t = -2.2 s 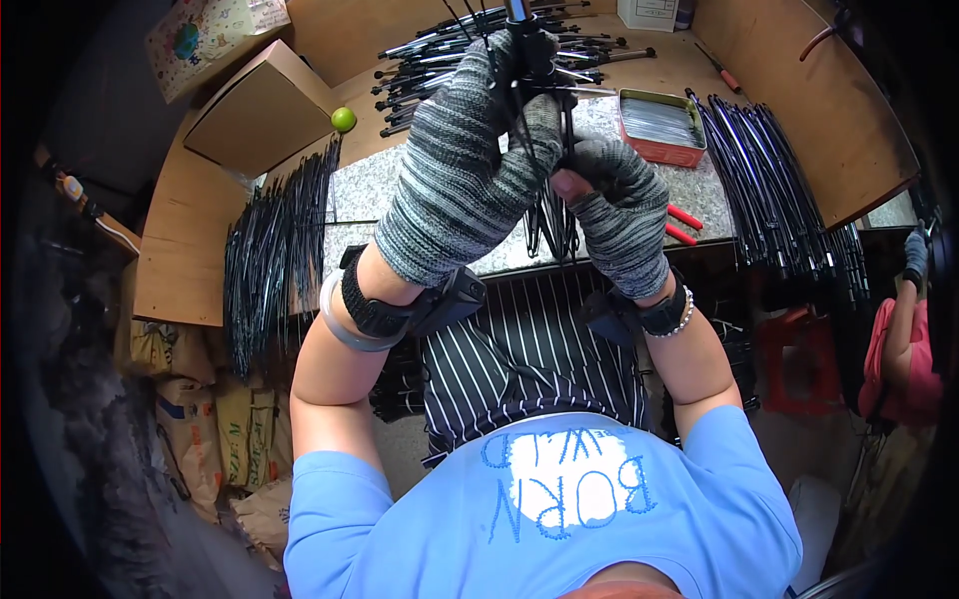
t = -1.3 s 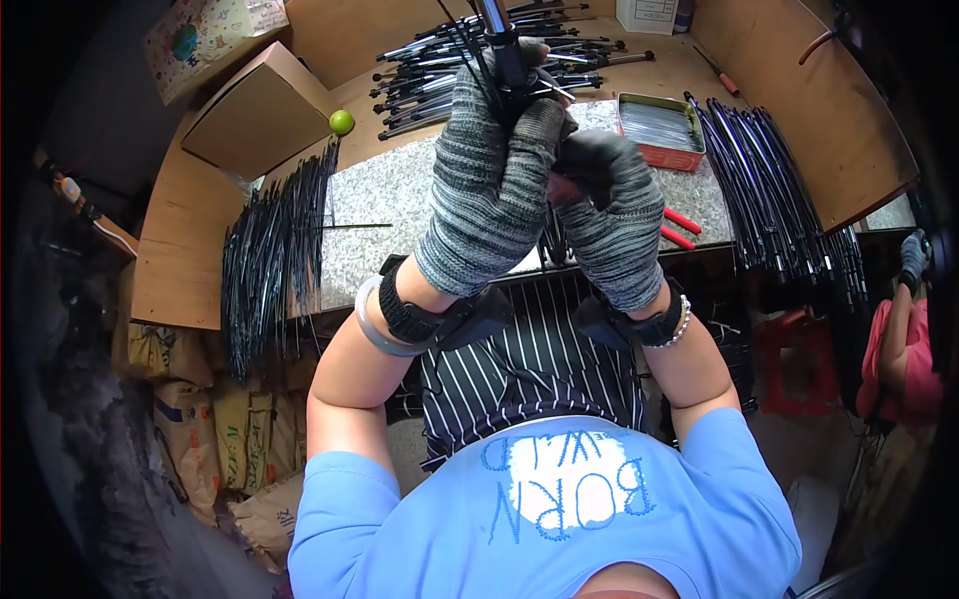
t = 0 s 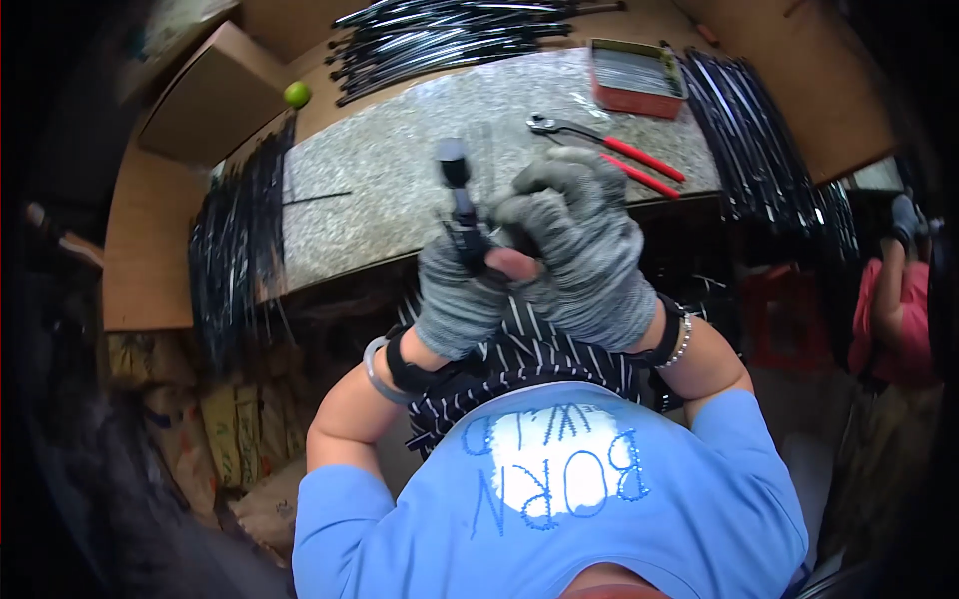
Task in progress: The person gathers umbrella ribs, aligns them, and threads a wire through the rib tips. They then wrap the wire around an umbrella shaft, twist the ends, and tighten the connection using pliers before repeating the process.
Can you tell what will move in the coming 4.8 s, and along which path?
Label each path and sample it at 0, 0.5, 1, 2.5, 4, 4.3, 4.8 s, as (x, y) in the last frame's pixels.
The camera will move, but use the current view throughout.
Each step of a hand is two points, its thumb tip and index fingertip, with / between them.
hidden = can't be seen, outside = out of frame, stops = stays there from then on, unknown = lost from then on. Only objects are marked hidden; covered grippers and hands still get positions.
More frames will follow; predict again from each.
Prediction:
umbrella shaft with attached ribs: (477, 258) (425, 215) (419, 195) (445, 205) (503, 247) (578, 180) hidden
red-handled pliers: (605, 153) (599, 139) (564, 199) (544, 241) (581, 141) stops
left hand: (514, 229)/(514, 210) (462, 188)/(474, 171) (453, 182)/(465, 164) (484, 198)/(494, 174) (506, 241)/(529, 214) (585, 234)/(611, 204) (317, 211)/(308, 203)
right hand: (501, 260)/(530, 176) (633, 179)/(640, 163) (613, 242)/(613, 203) (583, 283)/(565, 238) (620, 281)/(541, 245) (653, 283)/(620, 221) (807, 175)/(811, 162)

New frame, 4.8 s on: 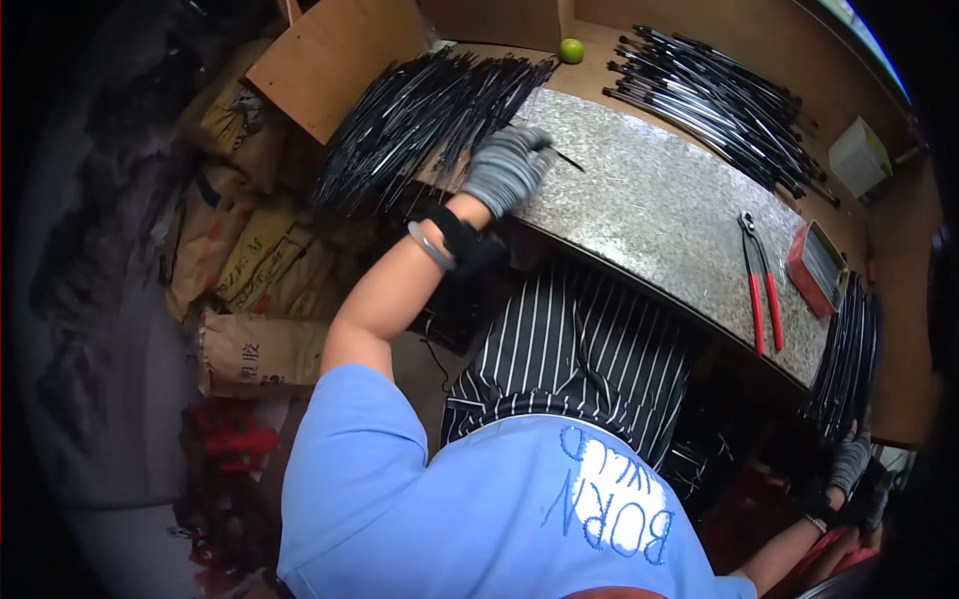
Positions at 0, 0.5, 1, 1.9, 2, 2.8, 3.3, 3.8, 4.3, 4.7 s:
bundle of black umbrella ribs: hidden hidden hidden (440, 52) (435, 25) (619, 195) (679, 228) (698, 200) (677, 184) (695, 187)
left hand: (539, 158)/(531, 144) (539, 78)/(510, 66) (508, 77)/(490, 65) outside outside (589, 51)/(598, 62) (406, 223)/(389, 228) (517, 256)/(537, 276) (660, 319)/(658, 327) (652, 199)/(614, 98)
right hand: (862, 410)/(869, 403) (792, 358)/(799, 348) (774, 320)/(789, 316) (774, 322)/(787, 322) (778, 320)/(794, 320) (633, 297)/(612, 282) (687, 322)/(677, 336) (710, 328)/(684, 331) (683, 305)/(662, 280) (694, 342)/(673, 310)

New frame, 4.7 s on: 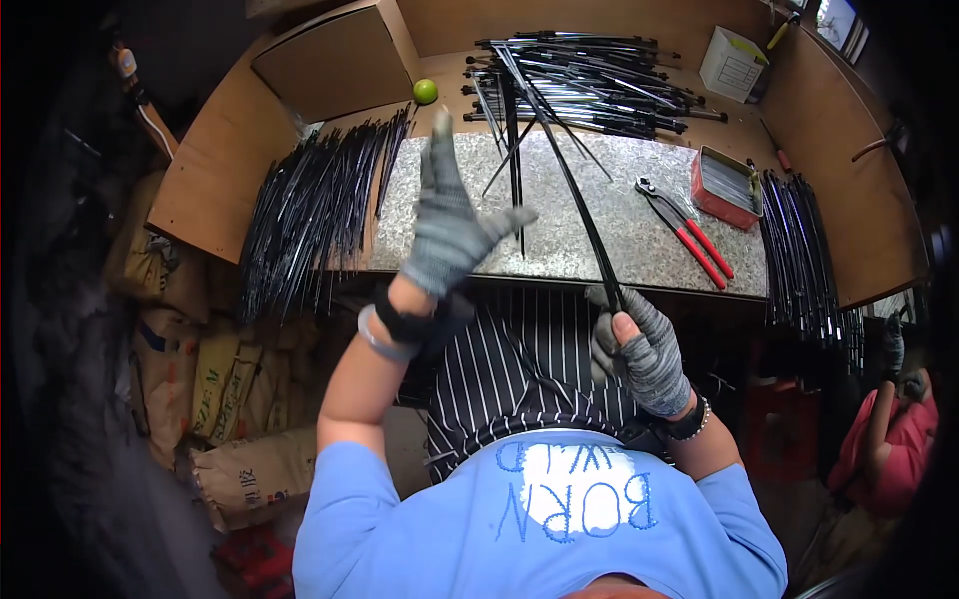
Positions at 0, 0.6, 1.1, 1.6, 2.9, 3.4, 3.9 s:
bundle of black umbrella ribs: (566, 177) (501, 153) (505, 174) (539, 177) (567, 177) (573, 177) (574, 196)
left hand: (531, 205)/(461, 130) (442, 65)/(418, 33) (487, 92)/(476, 50) (539, 92)/(530, 54) (550, 135)/(536, 69) (564, 143)/(543, 80) (594, 150)/(545, 42)
right hand: (619, 318)/(590, 297) (661, 318)/(647, 304) (674, 302)/(653, 298) (668, 296)/(649, 238) (602, 299)/(566, 288) (609, 292)/(573, 282) (603, 341)/(567, 318)

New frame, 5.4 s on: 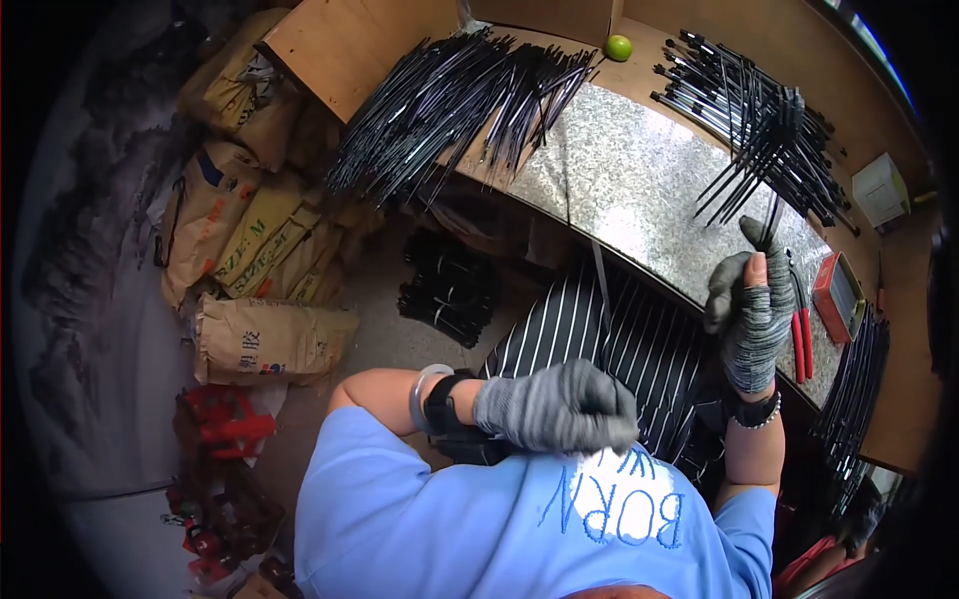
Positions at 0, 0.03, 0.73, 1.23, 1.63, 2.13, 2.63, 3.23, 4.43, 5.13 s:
bundle of black umbrella ribs: (770, 172) (767, 174) (803, 227) (738, 280) (735, 292) (756, 293) stops
left hand: (633, 416)/(614, 438) (641, 424)/(622, 440) (718, 162)/(726, 148) (765, 255)/(768, 250) (753, 277)/(762, 267) (764, 316)/(785, 296) (748, 305)/(778, 312) (758, 299)/(788, 318) (754, 308)/(783, 321) (743, 299)/(777, 323)
right hand: (763, 252)/(744, 220) (759, 254)/(740, 223) (792, 321)/(767, 292) (715, 374)/(723, 356) (744, 285)/(751, 266) (738, 290)/(743, 267) (777, 309)/(784, 284) (846, 302)/(850, 295) (800, 336)/(804, 322) (795, 334)/(795, 322)

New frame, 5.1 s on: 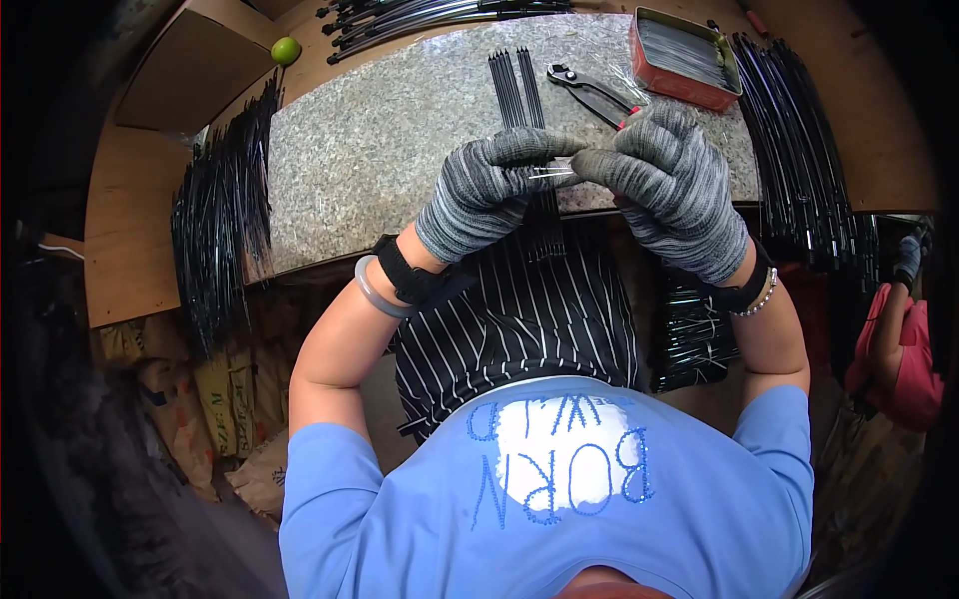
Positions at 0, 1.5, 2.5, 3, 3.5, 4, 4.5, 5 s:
bundle of black umbrella ribs: (529, 156) (537, 152) (471, 308) (469, 308) (471, 323) (459, 324) (676, 203) (689, 202)
thin silver wire: (554, 172) (492, 234) (401, 432) (390, 427) (388, 440) (371, 432) (637, 112) (668, 126)
thin silver wire: hidden (498, 257) (571, 192) (567, 190) (550, 202) hidden hidden hidden
left hand: (528, 174)/(583, 171) (549, 245)/(582, 169) (485, 370)/(511, 323) (481, 370)/(502, 327) (472, 387)/(496, 347) (465, 383)/(495, 342) (541, 50)/(537, 11) outside
right hand: (612, 169)/(591, 159) (547, 226)/(535, 224) (610, 218)/(595, 196) (602, 219)/(589, 197) (591, 226)/(571, 203) (597, 231)/(568, 188) (619, 251)/(591, 227) (654, 239)/(629, 226)

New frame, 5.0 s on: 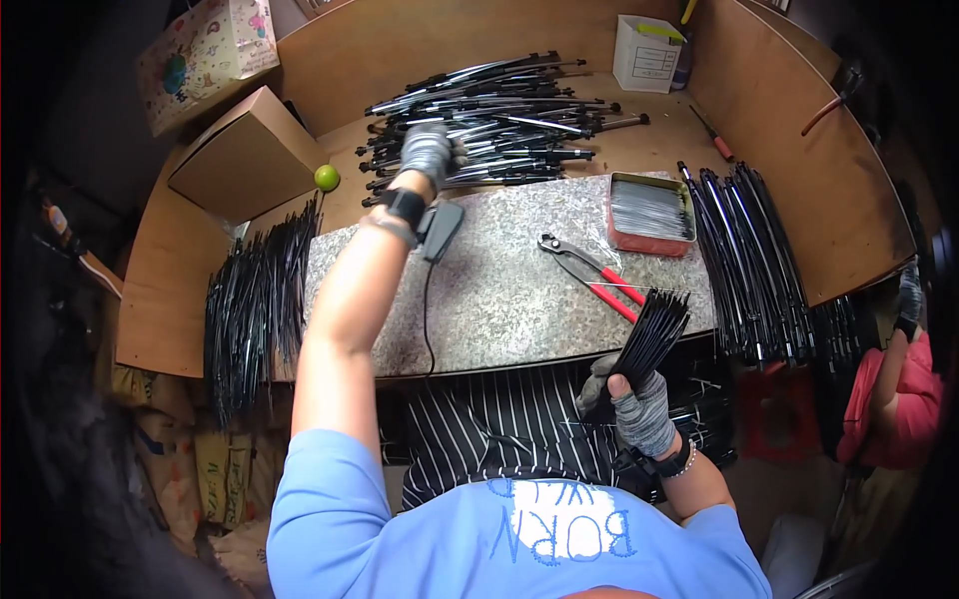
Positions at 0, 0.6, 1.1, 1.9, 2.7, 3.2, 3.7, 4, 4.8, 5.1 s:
bundle of black umbrella ribs: (644, 347) (571, 347) (548, 376) (529, 370) (521, 357) (525, 360) (522, 349) (516, 357) (521, 357) (528, 354)
thin silver wire: (629, 288) (539, 284) (511, 316) (514, 305) (478, 313) (513, 315) (495, 314) (517, 306) (522, 308) hidden
metal umbrella shaft with black cap: hidden (393, 386) (411, 415) (455, 398) (465, 391) (485, 396) (489, 394) (496, 381) (498, 380) (505, 377)
left hand: (448, 127)/(453, 134) (359, 323)/(377, 287) (396, 362)/(404, 302) (430, 355)/(431, 288) (457, 352)/(444, 293) (478, 349)/(472, 300) (456, 345)/(483, 298) (464, 341)/(501, 298) (478, 343)/(510, 301) (466, 344)/(480, 296)
right hand: (613, 380)/(597, 369) (549, 382)/(539, 366) (530, 401)/(519, 392) (512, 405)/(499, 391) (504, 394)/(496, 389) (507, 391)/(498, 369) (503, 379)/(490, 355) (504, 372)/(495, 346) (503, 371)/(501, 345) (511, 362)/(513, 333)

